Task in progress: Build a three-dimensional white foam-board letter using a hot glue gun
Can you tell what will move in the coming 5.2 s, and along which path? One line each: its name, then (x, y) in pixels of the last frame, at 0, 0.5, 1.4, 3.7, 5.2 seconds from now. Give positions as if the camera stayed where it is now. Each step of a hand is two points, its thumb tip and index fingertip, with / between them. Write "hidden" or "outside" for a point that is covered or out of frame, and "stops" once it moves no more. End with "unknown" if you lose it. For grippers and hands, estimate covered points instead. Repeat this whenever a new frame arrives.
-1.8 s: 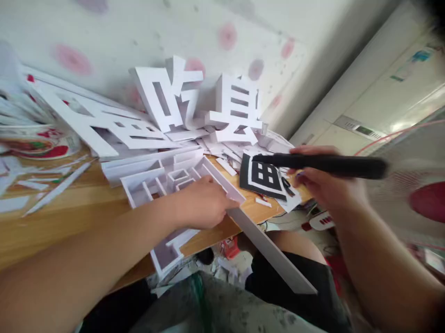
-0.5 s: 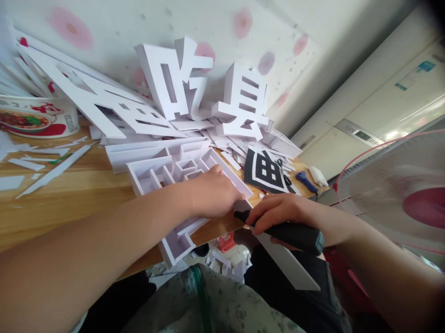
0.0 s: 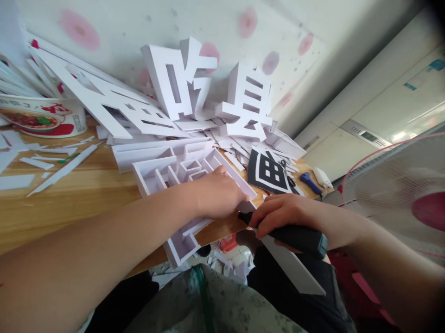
black utility knife: (284, 233) (281, 232) (281, 234) (368, 223) (304, 161)
long white foam strip: (283, 256) (283, 256) (282, 258) (277, 246) (256, 100)
left hand: (240, 203)/(240, 210) (239, 204)/(239, 210) (241, 206)/(240, 211) (231, 203)/(245, 205) (227, 115)/(210, 119)
right hand: (284, 255)/(262, 248) (280, 254)/(258, 247) (280, 250)/(258, 250) (313, 226)/(313, 231) (315, 145)/(302, 149)

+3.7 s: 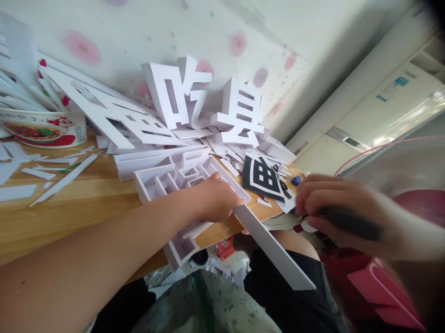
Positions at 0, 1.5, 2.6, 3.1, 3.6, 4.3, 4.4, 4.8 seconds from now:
black utility knife: (341, 218) (292, 166) (320, 158) (295, 161) (257, 169) (244, 165) stops
long white foam strip: (270, 246) (246, 115) (228, 116) (245, 133) (250, 136) stops
left hand: (227, 207)/(240, 209) (222, 128)/(207, 131) (216, 132)/(210, 141) (224, 133)/(219, 149) (223, 139)/(215, 156) (226, 138)/(217, 158) stops
right hand: (299, 224)/(298, 228) (300, 151)/(291, 156) (334, 161)/(326, 151) (304, 169)/(304, 160) (256, 186)/(260, 156) (253, 189)/(249, 158) (254, 189)/(249, 159) (258, 191)/(254, 160)

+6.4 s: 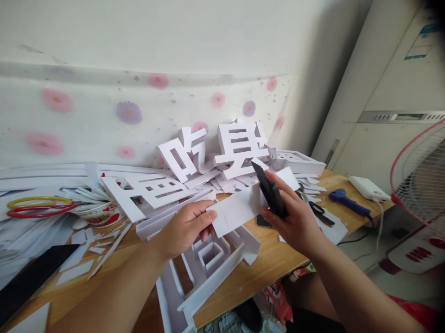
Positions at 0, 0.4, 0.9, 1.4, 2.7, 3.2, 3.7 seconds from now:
black utility knife: (270, 191) (261, 197) (251, 206) (254, 198) (248, 203) (247, 201) (242, 208)
long white foam strip: (250, 202) (244, 217) (239, 228) (240, 223) (240, 226) (240, 223) (240, 232)
left hand: (218, 212)/(214, 227) (219, 224)/(223, 232) (222, 228)/(223, 234) (224, 219)/(220, 231) (229, 226)/(231, 235) (228, 226)/(230, 234) (235, 230)/(235, 234)
right hand: (263, 208)/(258, 189) (256, 222)/(251, 203) (250, 228)/(242, 196) (253, 214)/(254, 212) (240, 225)/(244, 228) (237, 225)/(240, 222) (235, 235)/(240, 233)

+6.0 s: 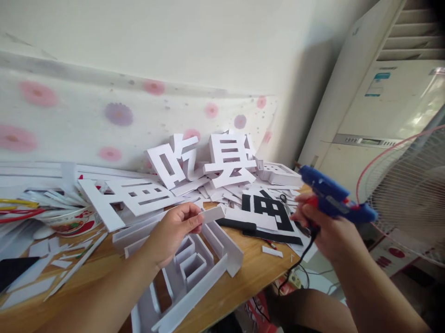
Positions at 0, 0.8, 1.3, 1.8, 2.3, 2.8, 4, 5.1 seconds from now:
blue hot glue gun: hidden (273, 234) (271, 234) (273, 235) (260, 249) (256, 248) (262, 242) (265, 236)
left hand: (207, 214)/(202, 219) (206, 214)/(200, 218) (206, 213)/(201, 217) (202, 210)/(197, 213) (200, 218)/(200, 222) stops

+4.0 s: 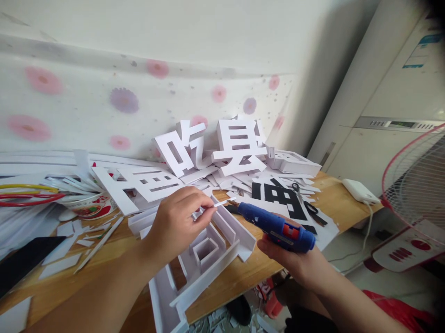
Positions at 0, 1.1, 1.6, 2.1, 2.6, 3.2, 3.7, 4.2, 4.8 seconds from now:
small white foam piece: (218, 204) (222, 199) (236, 226) (252, 239) (242, 198) (243, 215) (238, 216) (241, 217) (238, 220)
blue hot glue gun: (277, 228) (280, 222) (336, 224) (345, 221) (314, 266) (300, 296) (299, 287) (306, 278) (317, 272)
left hand: (210, 204)/(213, 212) (209, 205)/(211, 210) (222, 220)/(221, 221) (247, 232)/(245, 236) (228, 208)/(224, 207) (228, 226)/(233, 225) (226, 226)/(233, 226) (228, 226)/(234, 225) (226, 230)/(227, 224)
right hand: (257, 241)/(268, 245) (262, 237)/(270, 239) (309, 230)/(310, 231) (318, 231)/(317, 231) (290, 273)/(305, 284) (281, 302)/(294, 303) (283, 298)/(296, 299) (288, 282)/(301, 290) (295, 271)/(310, 285)

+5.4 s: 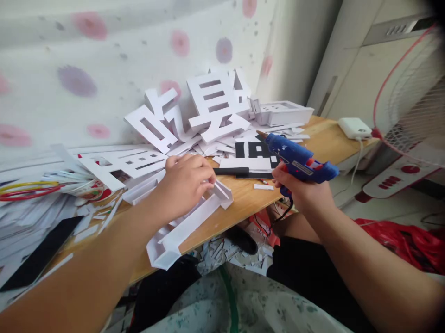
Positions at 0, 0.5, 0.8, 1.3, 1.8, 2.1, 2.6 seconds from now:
left hand: (211, 183)/(213, 188) (215, 190)/(226, 200) (217, 189)/(225, 200) (215, 188)/(224, 199) (217, 190)/(223, 199) (217, 190)/(223, 200) (211, 187)/(218, 191)

